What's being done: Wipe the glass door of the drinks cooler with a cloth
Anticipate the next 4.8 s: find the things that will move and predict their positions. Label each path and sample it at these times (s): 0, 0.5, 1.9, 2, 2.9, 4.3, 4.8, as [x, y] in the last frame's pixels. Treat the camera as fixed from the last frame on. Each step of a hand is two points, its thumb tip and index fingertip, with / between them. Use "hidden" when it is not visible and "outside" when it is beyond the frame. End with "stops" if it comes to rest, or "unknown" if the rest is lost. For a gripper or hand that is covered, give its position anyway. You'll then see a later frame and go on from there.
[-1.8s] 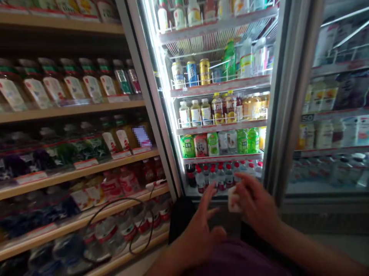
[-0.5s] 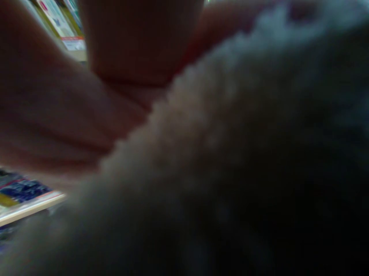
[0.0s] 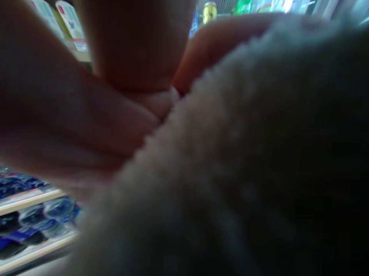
small beige cloth: hidden hidden [213, 93] [222, 72] [236, 62] [225, 78] [226, 75]

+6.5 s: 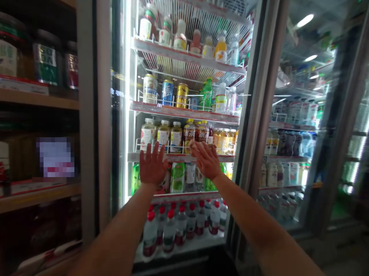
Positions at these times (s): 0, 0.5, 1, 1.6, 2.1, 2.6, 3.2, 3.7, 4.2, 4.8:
small beige cloth: [195, 148] [190, 159] [197, 157] [183, 161] [184, 156] [201, 140] [192, 156] [192, 147] [185, 154] [190, 147]
right hand: [196, 160]/[189, 151] [197, 165]/[189, 157] [196, 169]/[188, 161] [189, 167]/[181, 159] [187, 165]/[177, 157] [196, 154]/[191, 143] [195, 163]/[187, 156] [193, 159]/[186, 149] [189, 162]/[180, 154] [190, 159]/[182, 149]

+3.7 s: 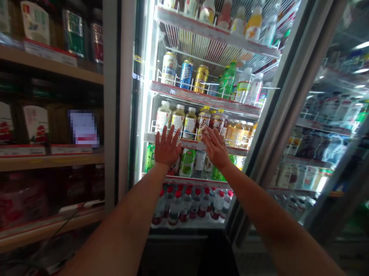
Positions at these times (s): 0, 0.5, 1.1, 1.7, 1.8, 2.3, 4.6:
small beige cloth: [206, 134] [198, 140] [204, 134] [195, 148] [196, 143] [212, 126] [205, 135]
left hand: [180, 143]/[180, 129] [180, 143]/[180, 129] [180, 143]/[180, 130] [181, 143]/[180, 130] [180, 143]/[180, 130] [176, 151]/[176, 139] [94, 232]/[101, 219]
right hand: [206, 146]/[200, 135] [201, 149]/[194, 139] [203, 146]/[196, 135] [201, 153]/[191, 143] [201, 151]/[192, 142] [211, 139]/[207, 126] [204, 146]/[199, 134]

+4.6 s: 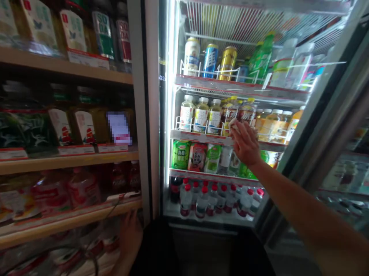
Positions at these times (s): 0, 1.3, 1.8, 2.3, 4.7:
small beige cloth: [236, 128] [223, 204] [202, 251] outside hidden
white power bank with red stripe: [123, 197] [123, 197] [117, 235] outside hidden
left hand: [136, 216]/[140, 206] [130, 202]/[127, 192] unknown
right hand: [235, 140]/[230, 128] [227, 210]/[219, 204] [203, 262]/[200, 267] outside outside

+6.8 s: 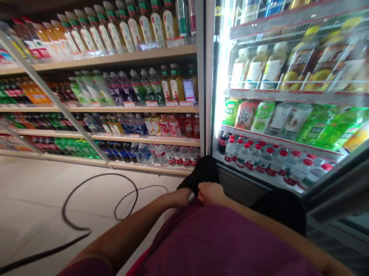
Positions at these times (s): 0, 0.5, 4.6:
white power bank with red stripe: [190, 197] [178, 192] hidden
left hand: [199, 201]/[199, 195] [190, 179]/[196, 174] [193, 141]/[195, 143]
right hand: [200, 193]/[199, 190] [193, 201]/[190, 195] [192, 197]/[190, 190]

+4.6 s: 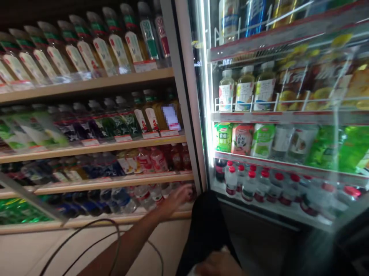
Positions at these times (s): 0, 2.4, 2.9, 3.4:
small beige cloth: [202, 267] outside hidden hidden
right hand: outside/[195, 272] outside [224, 269]/[220, 270] unknown

